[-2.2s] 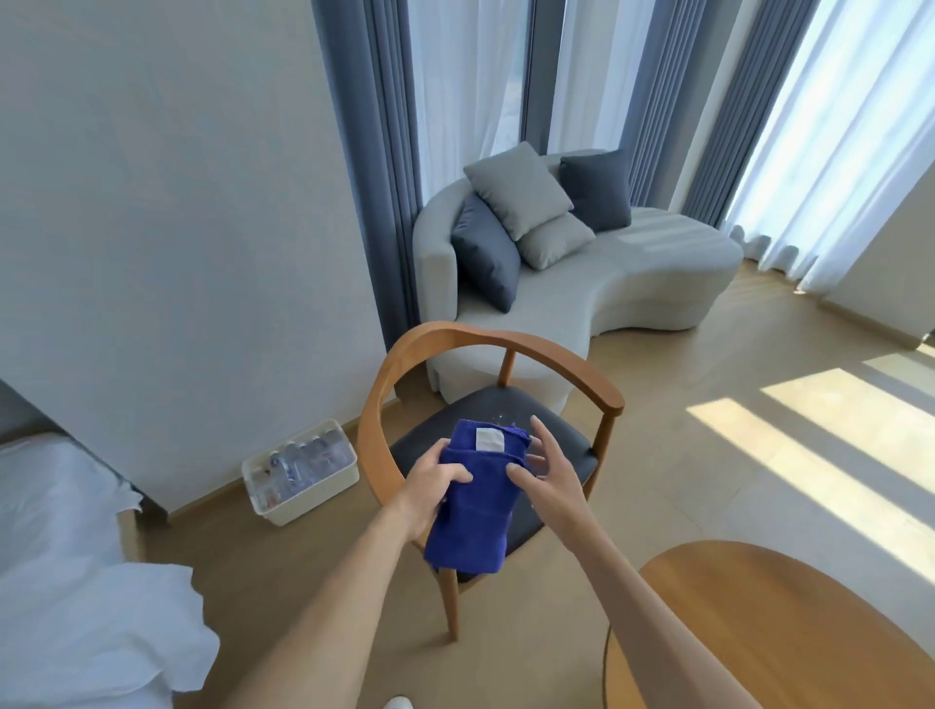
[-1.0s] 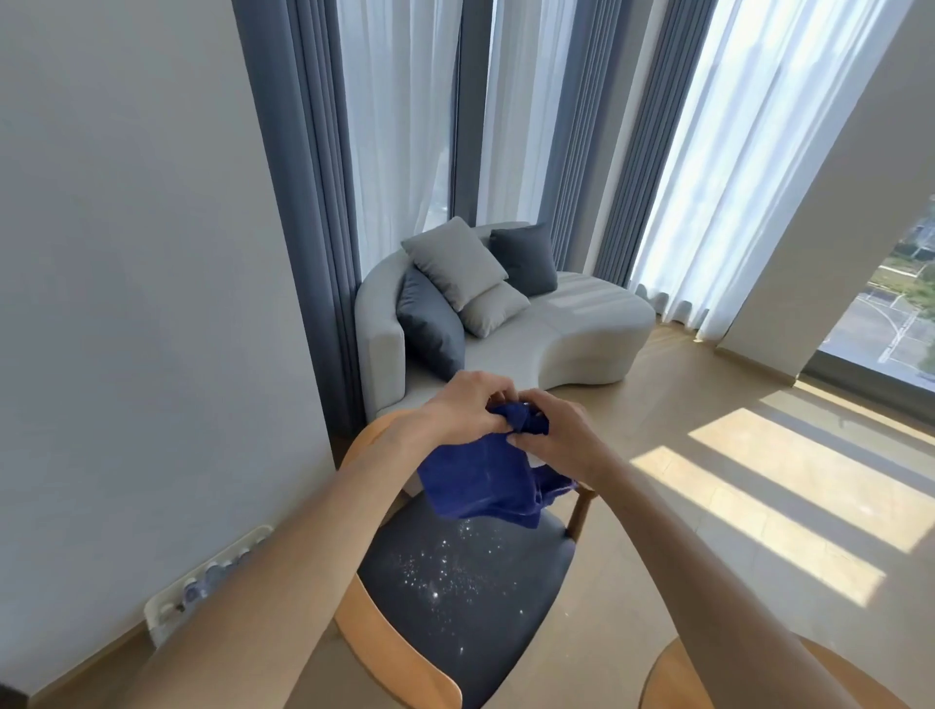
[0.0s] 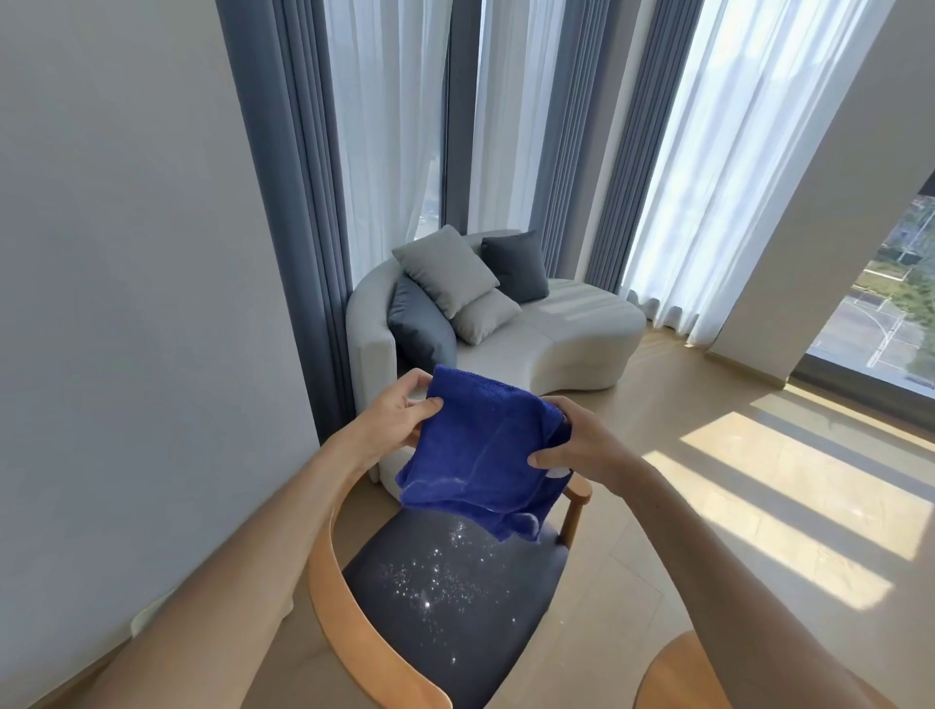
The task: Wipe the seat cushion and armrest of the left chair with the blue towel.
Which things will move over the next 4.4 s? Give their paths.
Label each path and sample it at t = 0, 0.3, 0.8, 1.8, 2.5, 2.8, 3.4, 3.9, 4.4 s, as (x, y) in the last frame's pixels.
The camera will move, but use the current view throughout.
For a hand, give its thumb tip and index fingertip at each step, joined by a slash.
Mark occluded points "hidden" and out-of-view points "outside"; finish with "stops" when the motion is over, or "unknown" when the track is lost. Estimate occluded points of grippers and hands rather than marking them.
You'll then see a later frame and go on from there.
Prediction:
blue towel: (485, 450) (479, 441) (478, 424) (507, 396) (503, 420) (511, 465) (456, 521) (469, 527) (494, 481)
left hand: (440, 396)/(446, 394) (433, 383)/(440, 378) (428, 366)/(434, 358) (436, 360)/(451, 350) (444, 385)/(448, 372) (472, 425)/(487, 397) (423, 488)/(441, 469) (414, 498)/(417, 485) (414, 516)/(409, 505)
right hand: (532, 461)/(527, 414) (528, 428)/(531, 419) (529, 431)/(530, 402) (579, 389)/(560, 378) (573, 434)/(535, 393) (532, 472)/(506, 437) (452, 530)/(446, 498) (475, 531)/(474, 507) (496, 498)/(492, 474)

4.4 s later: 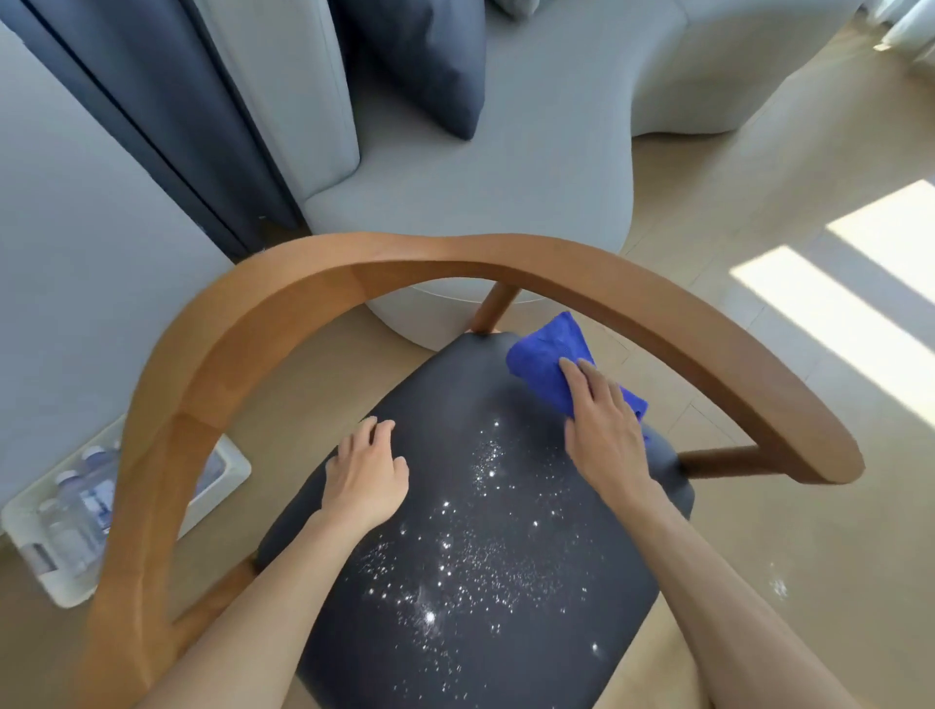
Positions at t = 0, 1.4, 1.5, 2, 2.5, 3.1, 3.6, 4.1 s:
blue towel: (573, 380) (398, 646) (411, 639) (611, 431) (574, 533) (531, 686) (665, 494) (510, 669)
left hand: (396, 450)/(387, 416) (387, 443)/(399, 419) (390, 444)/(400, 420) (392, 441)/(400, 419) (404, 450)/(400, 422) (446, 510)/(449, 470) (474, 528)/(479, 478) (455, 552)/(462, 500)
right hand: (576, 421)/(569, 365) (380, 654)/(351, 662) (400, 640)/(372, 653) (610, 442)/(593, 409) (574, 553)/(564, 509) (543, 691)/(497, 687) (671, 512)/(658, 472) (507, 694)/(486, 647)

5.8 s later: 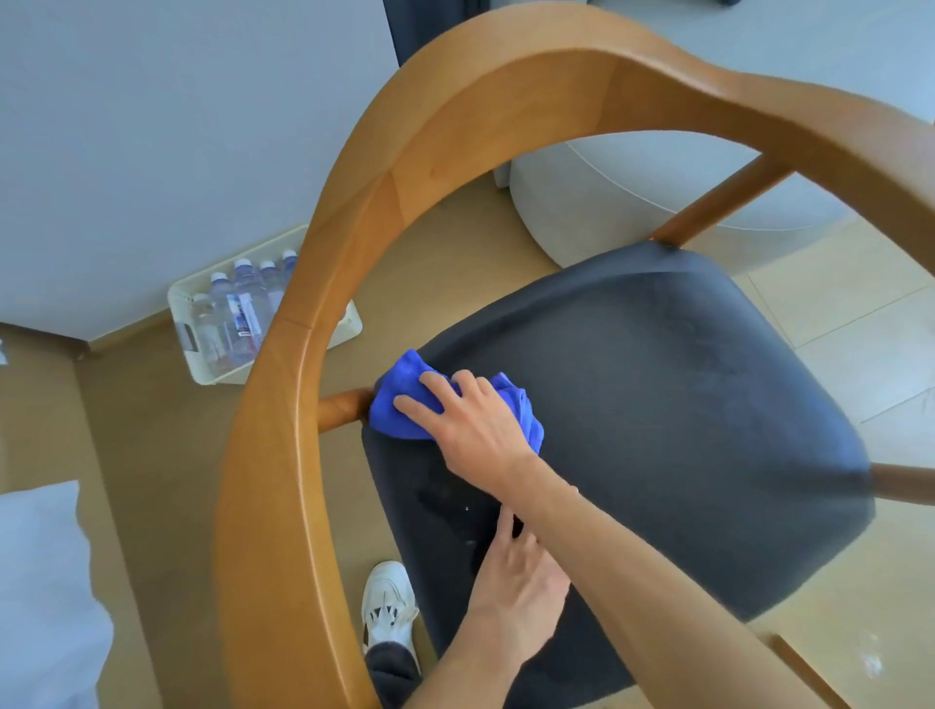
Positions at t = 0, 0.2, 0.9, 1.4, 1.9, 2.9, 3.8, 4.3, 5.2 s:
blue towel: (453, 409) (513, 396) (453, 375) (470, 456) (578, 618) (538, 584) (439, 348) (579, 551) (541, 307)
right hand: (459, 441)/(418, 406) (510, 433)/(481, 392) (691, 502)/(702, 462) (689, 500)/(702, 459) (693, 502)/(704, 459) (691, 503)/(704, 459) (710, 505)/(708, 461) (711, 505)/(707, 463) (715, 474)/(728, 425)

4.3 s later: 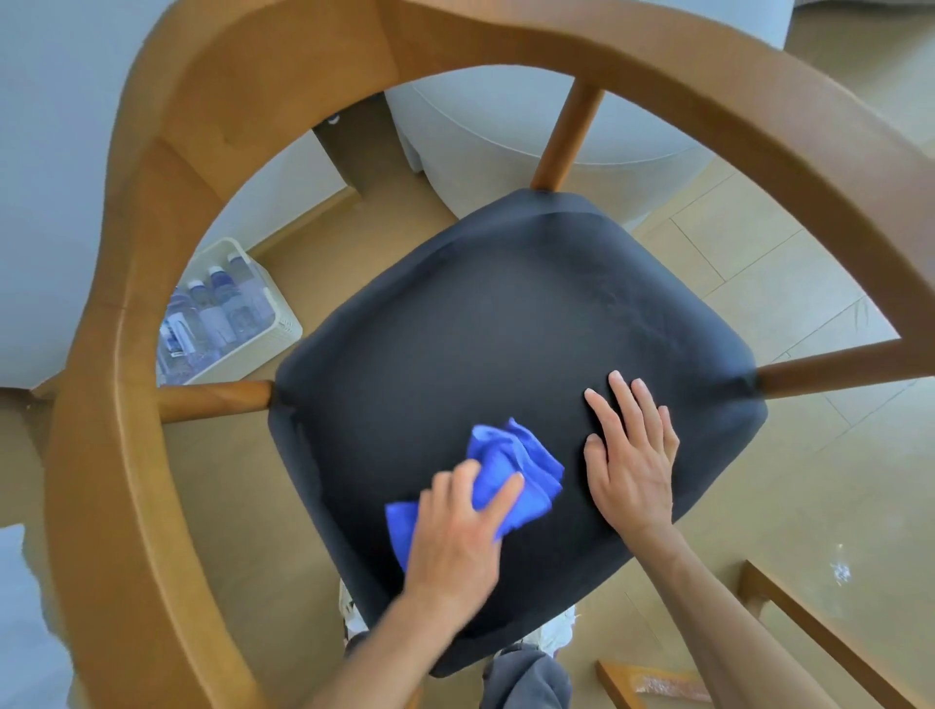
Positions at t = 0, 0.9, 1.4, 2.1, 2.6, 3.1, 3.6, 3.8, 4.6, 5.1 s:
blue towel: (479, 497) (418, 270) (552, 476) (467, 236) (547, 345) (548, 406) (553, 243) (619, 344) (616, 347) (553, 298)
left hand: (491, 536)/(514, 486) (430, 267)/(433, 230) (565, 518)/(593, 475) (476, 232)/(484, 205) (559, 368)/(577, 330) (575, 450)/(589, 403) (575, 258)/(576, 223) (653, 358)/(652, 310) (474, 349)/(442, 311) (459, 364)/(439, 313)
right hand: (601, 432)/(597, 393) (609, 403)/(617, 355) (646, 390)/(635, 350) (651, 390)/(641, 354) (652, 387)/(641, 349) (654, 385)/(644, 348) (652, 387)/(639, 350) (666, 384)/(648, 351) (613, 395)/(589, 331) (539, 326)/(546, 282)

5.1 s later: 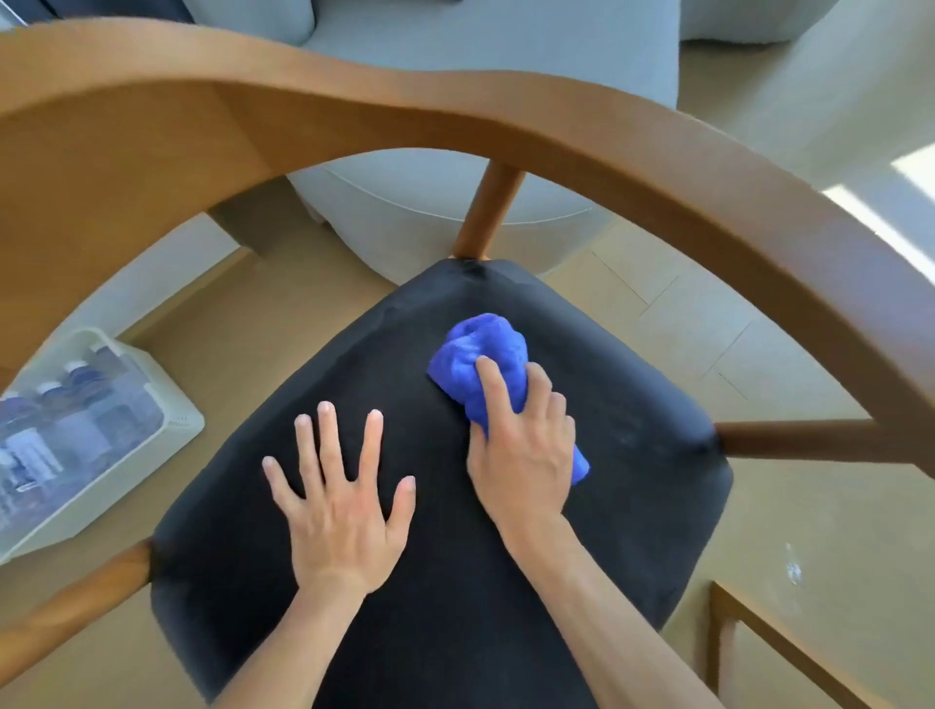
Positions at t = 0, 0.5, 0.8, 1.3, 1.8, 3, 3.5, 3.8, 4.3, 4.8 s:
blue towel: (500, 389) (670, 387) (609, 458) (570, 642) (721, 479) outside (720, 470) (662, 531) outside outside
left hand: (400, 479)/(367, 418) (399, 475)/(364, 413) (400, 476)/(364, 414) (436, 516)/(418, 451) (503, 539)/(473, 476) (427, 691)/(415, 577) (436, 695)/(418, 576) (438, 700)/(418, 576) (303, 674)/(358, 596) (288, 682)/(300, 608)
right hand: (488, 422)/(488, 372) (665, 412)/(670, 361) (589, 496)/(599, 441) (608, 652)/(552, 640) (704, 498)/(735, 456) outside (718, 490)/(736, 440) (649, 567)/(670, 511) outside outside

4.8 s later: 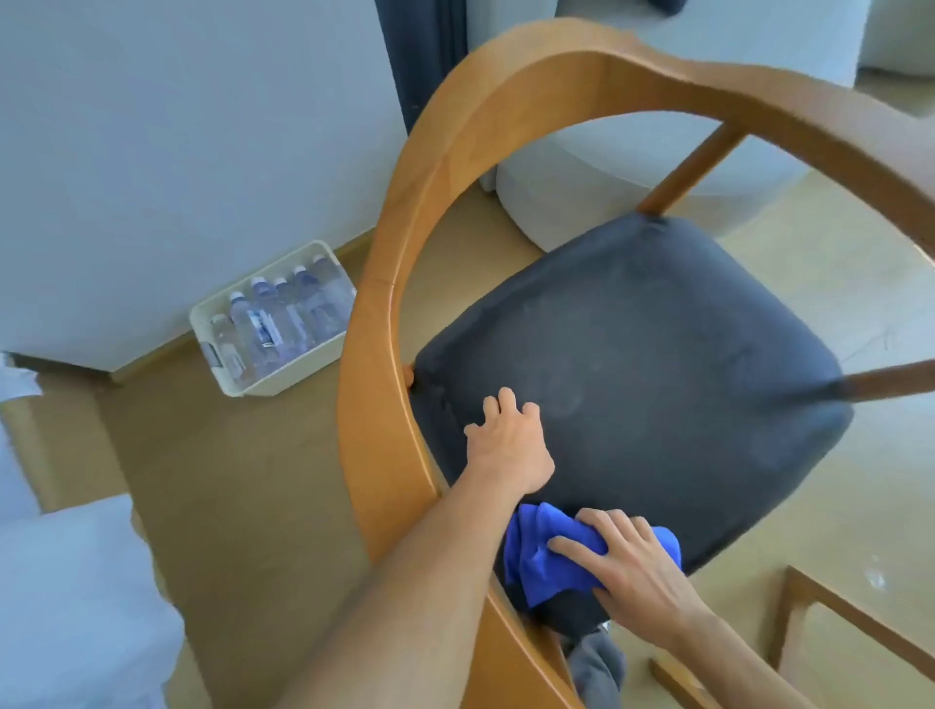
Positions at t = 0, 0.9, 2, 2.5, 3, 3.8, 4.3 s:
blue towel: (577, 553) (528, 344) (552, 568) (509, 385) (537, 377) (544, 400) (506, 369)
left hand: (526, 443)/(525, 411) (683, 523)/(621, 461) unknown
right hand: (612, 591)/(561, 544) (531, 364)/(508, 332) (558, 616)/(513, 623) (537, 393)/(497, 390) (707, 362)/(703, 335) (712, 371)/(712, 334) (713, 370)/(712, 334)

